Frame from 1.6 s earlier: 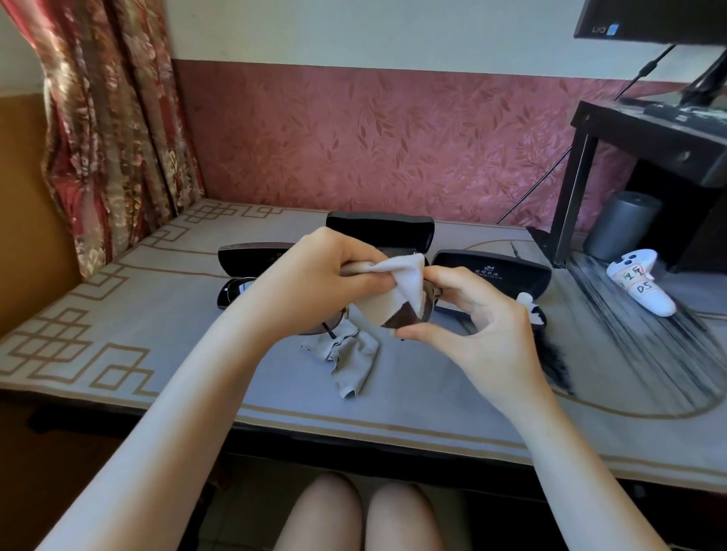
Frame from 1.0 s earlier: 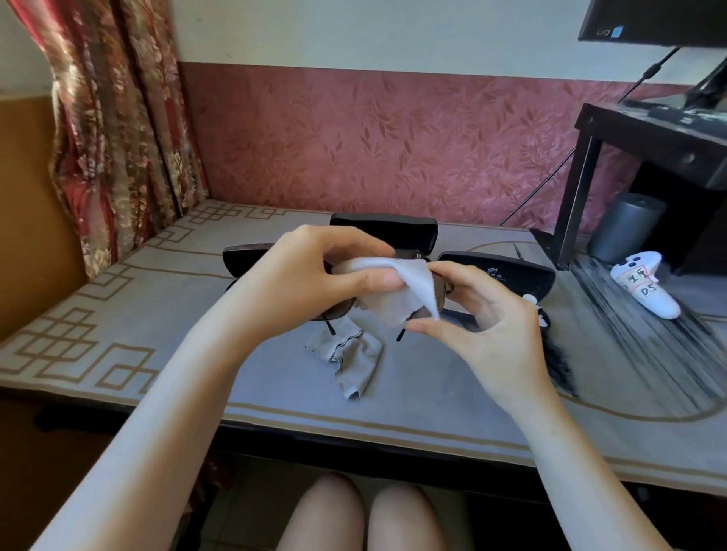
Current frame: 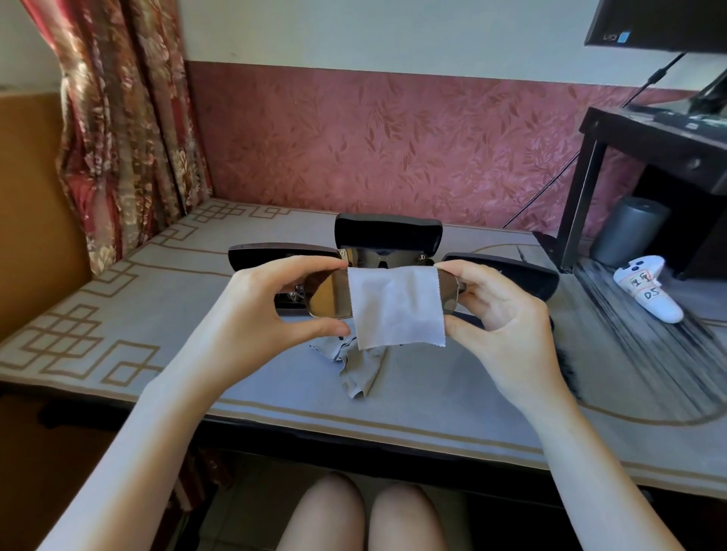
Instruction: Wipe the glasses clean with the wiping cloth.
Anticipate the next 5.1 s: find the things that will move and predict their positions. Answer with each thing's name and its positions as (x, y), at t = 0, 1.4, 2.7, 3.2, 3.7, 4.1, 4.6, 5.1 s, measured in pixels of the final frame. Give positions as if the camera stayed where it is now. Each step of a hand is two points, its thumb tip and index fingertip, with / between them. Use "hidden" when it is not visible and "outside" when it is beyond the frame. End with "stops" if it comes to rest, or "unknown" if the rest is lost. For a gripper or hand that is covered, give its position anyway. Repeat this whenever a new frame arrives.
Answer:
metal-framed brown sunglasses: (383, 292) (385, 291) (375, 285) (354, 275) (371, 277) (386, 277) (457, 262) (514, 291)
white wiping cloth: (395, 307) (420, 319) (454, 296) (426, 357) stops
left hand: (353, 332)/(355, 262) (361, 331)/(361, 269) (345, 327)/(345, 259) (336, 312)/(321, 250) (342, 312)/(343, 253) (356, 322)/(352, 243) (423, 298)/(415, 227) (434, 301)/(441, 272)
right hand: (424, 322)/(432, 270) (381, 309)/(417, 316) (436, 279)/(415, 267) (451, 267)/(432, 267) (460, 266)/(434, 263) (469, 263)/(450, 262) (546, 262)/(517, 254) (575, 290)/(562, 287)

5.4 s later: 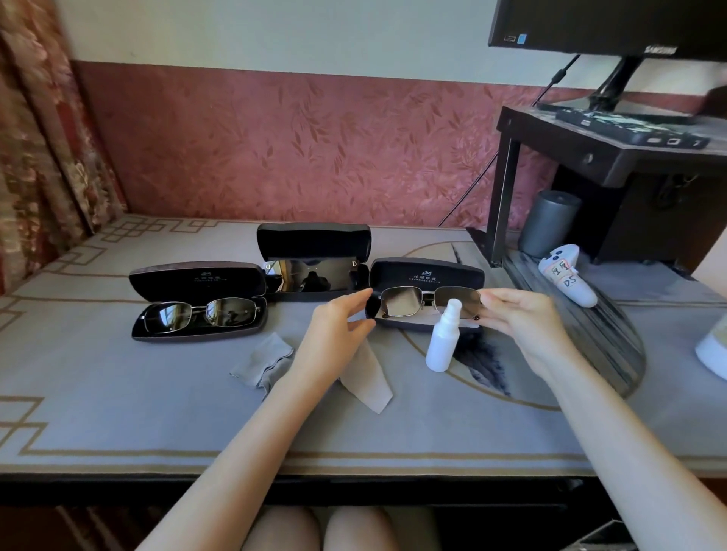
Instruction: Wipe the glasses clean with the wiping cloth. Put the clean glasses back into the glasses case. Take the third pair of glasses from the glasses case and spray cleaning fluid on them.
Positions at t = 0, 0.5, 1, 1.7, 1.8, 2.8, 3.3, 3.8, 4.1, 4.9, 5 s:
metal-framed brown sunglasses: (428, 301) (422, 310) (423, 311) (419, 317) stops
large black sunglasses: (314, 275) (314, 275) (314, 275) (314, 275) (314, 275) (294, 263) (282, 310) (251, 309) (242, 311) (238, 289) (238, 287)
left hand: (367, 320)/(368, 287) (369, 327)/(368, 293) (371, 321)/(368, 290) (296, 297)/(299, 268) (269, 301)/(273, 273) (266, 321)/(216, 233) (272, 352)/(252, 281) (231, 358)/(210, 284) (221, 364)/(211, 295) (214, 342)/(201, 268) (218, 344)/(201, 264)
right hand: (485, 298)/(471, 295) (478, 309)/(465, 306) (484, 305)/(470, 301) (339, 249)/(325, 241) (325, 261)/(315, 246) (311, 263)/(302, 253) (297, 307)/(286, 295) (307, 341)/(323, 276) (307, 324)/(319, 274) (313, 297)/(313, 249) (315, 299)/(314, 248)

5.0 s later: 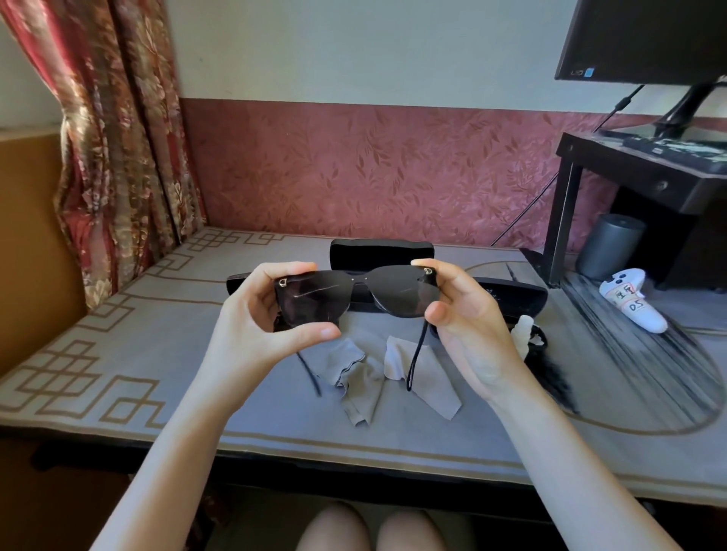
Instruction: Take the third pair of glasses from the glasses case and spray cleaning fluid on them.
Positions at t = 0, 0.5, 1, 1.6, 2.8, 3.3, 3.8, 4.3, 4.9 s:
large black sunglasses: (357, 292) (359, 293) (364, 304) (376, 310) (370, 311) (370, 316) (359, 323) (354, 313) (339, 308)
small white spray bottle: (521, 339) (521, 339) (521, 339) (514, 354) (495, 338) (483, 338) (410, 361) (532, 357) (521, 387)
left hand: (335, 339)/(317, 272) (329, 343)/(313, 265) (347, 359)/(329, 282) (353, 363)/(336, 287) (351, 362)/(328, 289) (353, 368)/(331, 294) (364, 363)/(333, 296) (343, 359)/(313, 292) (328, 356)/(298, 289)
right hand: (423, 305)/(407, 262) (421, 306)/(414, 257) (412, 328)/(418, 265) (495, 349)/(505, 328) (455, 337)/(457, 285) (447, 340)/(444, 295) (378, 357)/(360, 305) (508, 343)/(541, 293) (472, 355)/(464, 336)

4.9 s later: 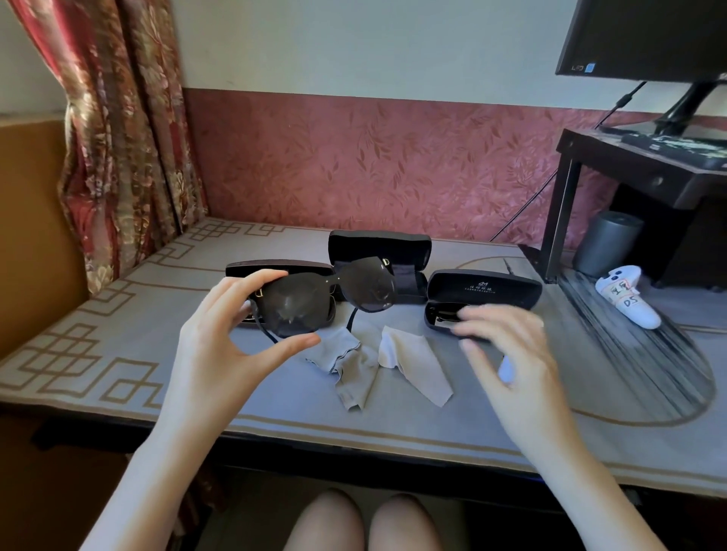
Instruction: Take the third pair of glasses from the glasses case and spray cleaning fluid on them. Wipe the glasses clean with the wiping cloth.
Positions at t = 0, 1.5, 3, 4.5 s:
grey wiping cloth: (346, 366) (358, 372) (343, 327) (376, 292)
large black sunglasses: (333, 292) (291, 283) (319, 309) (334, 303)
left hand: (321, 338)/(294, 273) (274, 336)/(247, 266) (293, 358)/(282, 281) (304, 350)/(290, 270)
right hand: (463, 342)/(456, 325) (343, 343)/(351, 347) (343, 331)/(349, 323) (375, 273)/(365, 285)

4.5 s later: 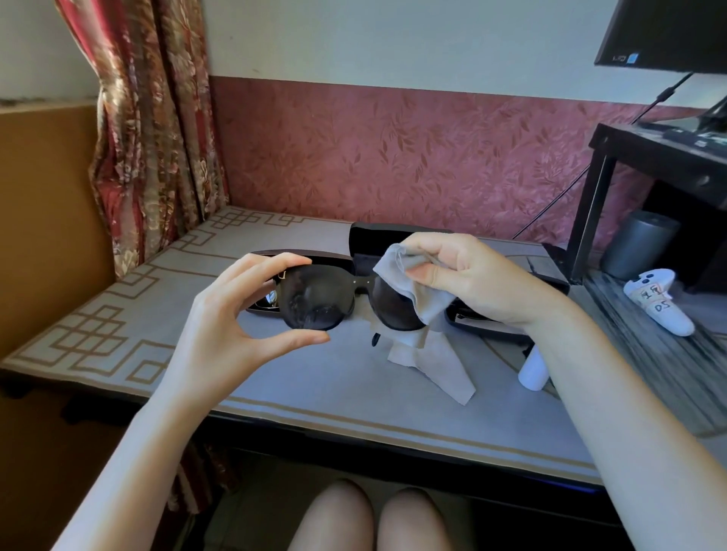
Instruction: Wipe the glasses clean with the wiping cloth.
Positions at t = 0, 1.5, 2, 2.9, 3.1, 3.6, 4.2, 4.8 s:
grey wiping cloth: (413, 284) (433, 299) (406, 313) (344, 297) (346, 295) (345, 298) (312, 293) (331, 298)
large black sunglasses: (361, 294) (367, 295) (373, 299) (368, 292) (368, 289) (378, 296) (367, 300) (369, 299)
left hand: (330, 340)/(318, 260) (336, 336)/(324, 261) (350, 339)/(333, 265) (334, 328)/(318, 259) (335, 326)/(319, 255) (378, 313)/(374, 217) (337, 291)/(344, 281) (363, 268)/(348, 306)
right hand: (401, 266)/(391, 278) (421, 303)/(393, 270) (385, 326)/(396, 304) (363, 298)/(357, 213) (386, 336)/(382, 258) (384, 334)/(383, 270) (394, 341)/(395, 275) (391, 338)/(390, 273)

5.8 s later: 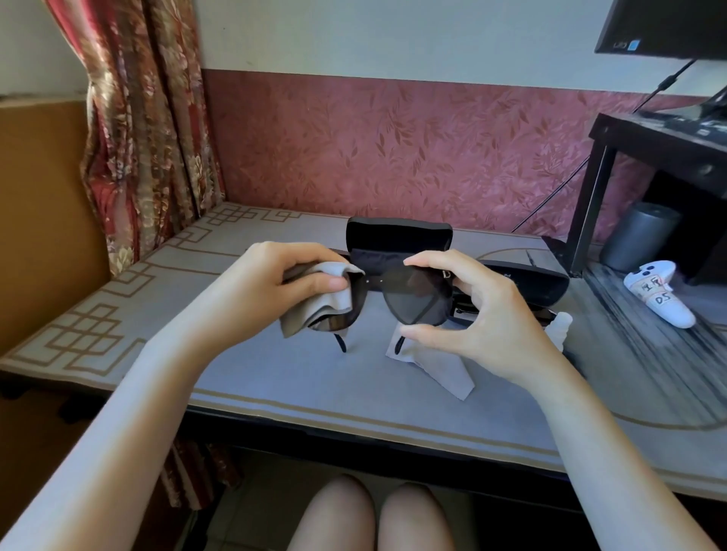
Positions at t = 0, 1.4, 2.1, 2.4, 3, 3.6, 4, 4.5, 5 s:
grey wiping cloth: (318, 298) (324, 294) (305, 294) (314, 300) (342, 308) (339, 309) (296, 297) (318, 301) (286, 292)
left hand: (350, 282)/(362, 274) (361, 270)/(334, 290) (325, 264)/(335, 282) (348, 336)/(354, 270) (384, 303)/(355, 299) (375, 330)/(372, 296) (324, 276)/(338, 282) (359, 324)/(356, 282) (319, 281)/(339, 259)
right hand: (398, 333)/(401, 268) (396, 339)/(401, 272) (404, 329)/(411, 261) (409, 325)/(414, 260) (398, 341)/(400, 274) (400, 341)/(404, 272) (403, 334)/(407, 266) (403, 333)/(407, 264) (409, 329)/(412, 260)

